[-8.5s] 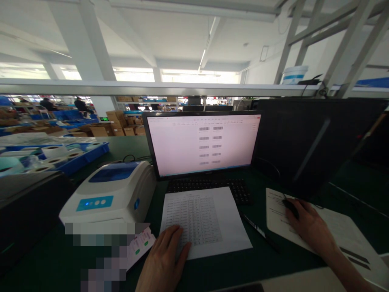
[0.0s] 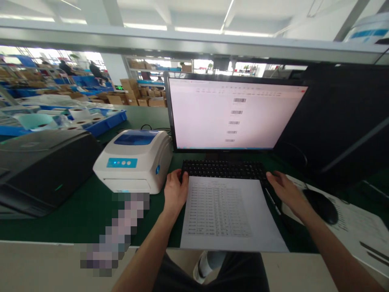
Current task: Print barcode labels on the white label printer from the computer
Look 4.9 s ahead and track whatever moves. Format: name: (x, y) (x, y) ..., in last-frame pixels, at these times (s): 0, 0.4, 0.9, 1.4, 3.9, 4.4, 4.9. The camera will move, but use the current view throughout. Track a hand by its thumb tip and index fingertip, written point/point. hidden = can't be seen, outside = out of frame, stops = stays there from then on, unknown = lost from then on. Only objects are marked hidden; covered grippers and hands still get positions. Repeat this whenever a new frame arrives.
paper sheet with printed table: (229, 211) (231, 212) (229, 210) (227, 209) (219, 213) stops
left hand: (184, 173)/(182, 171) (204, 214)/(198, 196) (188, 248)/(197, 235) (200, 248)/(200, 220) unknown

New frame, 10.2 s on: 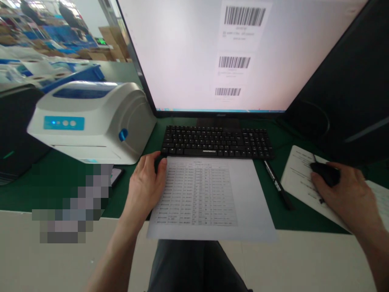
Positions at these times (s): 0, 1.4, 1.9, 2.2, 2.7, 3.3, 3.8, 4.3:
black marker pen: (278, 186) (278, 186) (278, 186) (278, 186) (278, 186) (278, 186) (278, 186) (286, 190)
left hand: (164, 160)/(162, 155) (165, 160)/(161, 155) (165, 160)/(162, 155) (165, 161)/(162, 155) (165, 161)/(163, 155) (165, 161)/(162, 155) (161, 158)/(157, 154) (214, 238)/(208, 216)
right hand: (311, 173)/(327, 165) (311, 173)/(328, 165) (312, 173)/(328, 164) (312, 176)/(327, 164) (313, 174)/(328, 164) (312, 177)/(327, 165) (305, 182)/(313, 179) (285, 197)/(291, 200)

